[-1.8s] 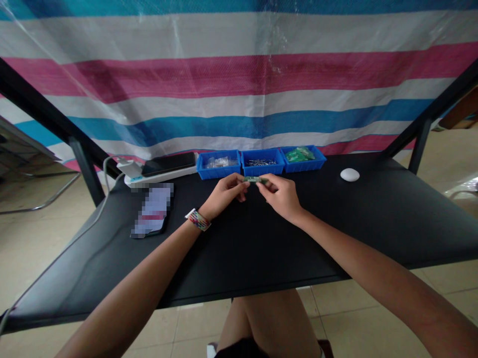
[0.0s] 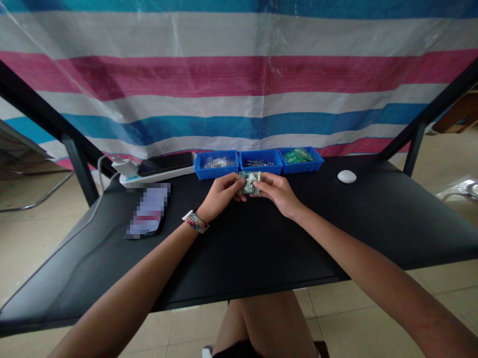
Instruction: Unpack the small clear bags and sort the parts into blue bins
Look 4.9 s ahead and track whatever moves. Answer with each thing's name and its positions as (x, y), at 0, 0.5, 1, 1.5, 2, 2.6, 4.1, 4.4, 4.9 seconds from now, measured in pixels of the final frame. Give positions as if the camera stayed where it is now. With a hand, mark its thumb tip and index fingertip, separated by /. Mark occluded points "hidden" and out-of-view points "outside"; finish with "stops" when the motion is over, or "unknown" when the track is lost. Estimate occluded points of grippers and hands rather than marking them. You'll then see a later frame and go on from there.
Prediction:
small green plastic bag: (252, 183) (307, 148) hidden hidden hidden hidden hidden hidden hidden
blue plastic bin: (217, 165) (217, 165) (217, 165) (220, 171) (237, 196) (262, 205) (281, 186) (261, 172) (213, 168)
bunch of small clear bags: (217, 162) (217, 162) (217, 162) (226, 170) (235, 186) (251, 212) (265, 216) stops
left hand: (249, 181)/(245, 188) (244, 185)/(244, 183) (223, 176)/(228, 169) (223, 179)/(223, 178) (244, 192)/(241, 194) (274, 181)/(261, 188) (255, 183)/(253, 165) (232, 166)/(231, 171) (195, 169)/(194, 174)
right hand: (254, 182)/(251, 178) (314, 150)/(309, 138) (304, 159)/(303, 150) (294, 162)/(297, 142) (259, 184)/(262, 168) (274, 186)/(266, 177) (289, 168)/(274, 172) (288, 153)/(264, 169) (304, 158)/(284, 159)

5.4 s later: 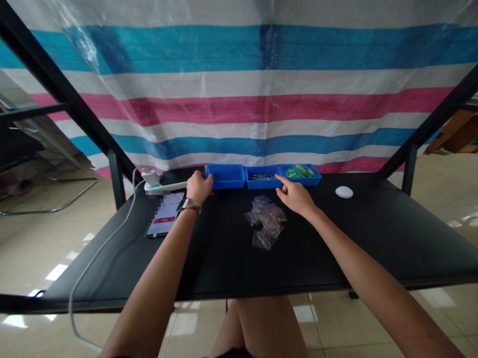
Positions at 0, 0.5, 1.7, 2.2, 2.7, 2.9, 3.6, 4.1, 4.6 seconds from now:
blue plastic bin: (264, 177) (264, 182) (261, 181) (278, 193) (306, 201) (305, 203) (287, 201) (279, 201) (285, 199)
bunch of metal screws: (263, 177) (263, 182) (260, 181) (277, 195) (307, 203) (304, 205) (287, 203) (272, 216) (277, 216)
left hand: (211, 176)/(209, 177) (217, 178)/(212, 175) (245, 180)/(244, 184) (259, 183)/(263, 186) (280, 229)/(279, 208) (273, 218)/(271, 209) (250, 185)/(246, 193) (263, 196)/(264, 189) (268, 200)/(268, 190)
right hand: (279, 189)/(275, 177) (278, 190)/(276, 187) (276, 193)/(275, 192) (289, 191)/(286, 182) (311, 206)/(322, 194) (312, 206)/(321, 196) (288, 210)/(299, 191) (282, 215)/(285, 194) (289, 217)/(293, 194)

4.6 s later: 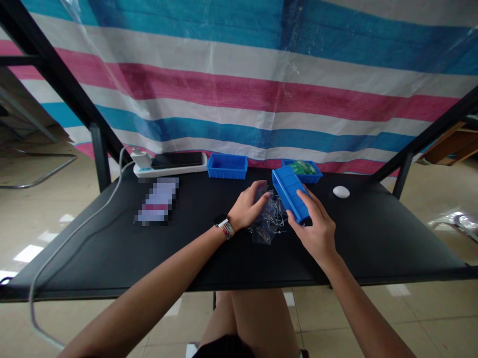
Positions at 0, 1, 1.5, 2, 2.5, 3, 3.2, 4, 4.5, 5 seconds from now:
blue plastic bin: (291, 194) (330, 199) (301, 163) (282, 166) (266, 169) stops
blue plastic bin: (302, 171) (302, 171) (302, 171) (302, 171) (302, 171) (302, 171) (304, 170) (315, 180) (325, 189) (329, 199)
bunch of small clear bags: (263, 219) (259, 209) (254, 205) (252, 201) (250, 201) (264, 221) stops
bunch of small green bags: (301, 167) (301, 167) (301, 167) (301, 167) (301, 167) (301, 167) (306, 166) (319, 174) (336, 185) (325, 205)
left hand: (270, 194)/(269, 183) (302, 265)/(310, 264) (299, 229)/(301, 207) (297, 228)/(297, 208) (294, 216)/(292, 202) (263, 188)/(263, 173) (263, 188)/(262, 172) (268, 190)/(261, 172) stops
right hand: (291, 212)/(298, 190) (331, 210)/(346, 196) (317, 157)/(318, 155) unknown

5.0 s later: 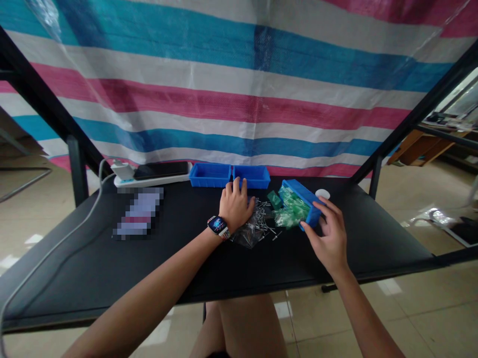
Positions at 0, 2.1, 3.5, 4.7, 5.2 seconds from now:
blue plastic bin: (302, 202) hidden (287, 177) stops
bunch of small clear bags: (251, 228) (251, 228) (251, 230) (248, 229) (242, 217)
bunch of small green bags: (289, 208) (284, 218) (283, 203) (271, 209) (264, 205)
left hand: (254, 197)/(246, 179) (280, 233)/(289, 218) (262, 202)/(263, 202) (255, 198)/(261, 204) (252, 201)/(256, 196)

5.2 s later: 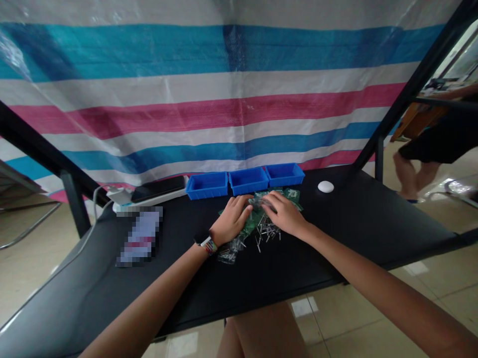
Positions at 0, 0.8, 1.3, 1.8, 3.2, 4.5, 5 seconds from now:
bunch of small clear bags: (245, 224) (262, 217) (263, 226) (259, 222) (254, 241) (252, 234) (252, 234)
bunch of metal screws: (267, 232) (273, 240) stops
bunch of small green bags: (261, 212) (260, 218) (258, 220) (250, 221) (252, 223) (243, 230) (243, 230)
small clear plastic bag: hidden hidden hidden hidden hidden (222, 211) (257, 201)
left hand: (252, 207)/(256, 200) (246, 263)/(253, 218) (274, 244)/(273, 220) (280, 281)/(286, 243) (241, 216)/(239, 201) (222, 213)/(222, 206) (260, 205)/(259, 197)
right hand: (263, 205)/(257, 203) (286, 205)/(282, 190) (267, 214)/(263, 200) (268, 203)/(262, 195) (266, 285)/(277, 239) (279, 233)/(270, 228) (254, 210)/(261, 197)

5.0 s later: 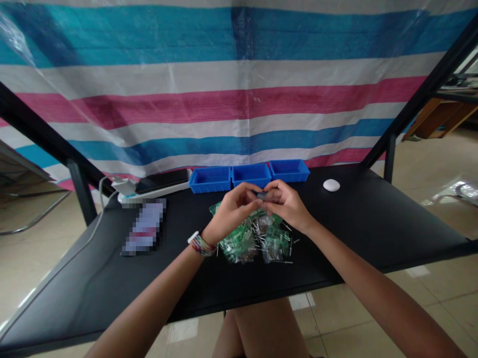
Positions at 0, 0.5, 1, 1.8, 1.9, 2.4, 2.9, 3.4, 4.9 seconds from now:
small clear plastic bag: (261, 197) (205, 173) hidden hidden hidden hidden hidden hidden hidden
small green plastic bag: hidden (279, 232) (279, 227) (287, 173) stops
small clear plastic bag: hidden hidden hidden hidden hidden (243, 204) (243, 204) (240, 206) (254, 199)
left hand: (264, 202)/(263, 194) (206, 173)/(198, 169) (202, 180)/(203, 180) (209, 185)/(209, 184) (212, 185)/(211, 181) (227, 190)/(232, 183) (234, 197)/(237, 194) (245, 213)/(247, 211) (254, 200)/(252, 198)
right hand: (258, 206)/(265, 193) (279, 228)/(281, 224) (282, 226)/(286, 224) (297, 171)/(296, 168) (296, 175)/(293, 169) (288, 180)/(287, 178) (285, 183)/(282, 177) (271, 196)/(265, 195) (257, 201)/(259, 200)

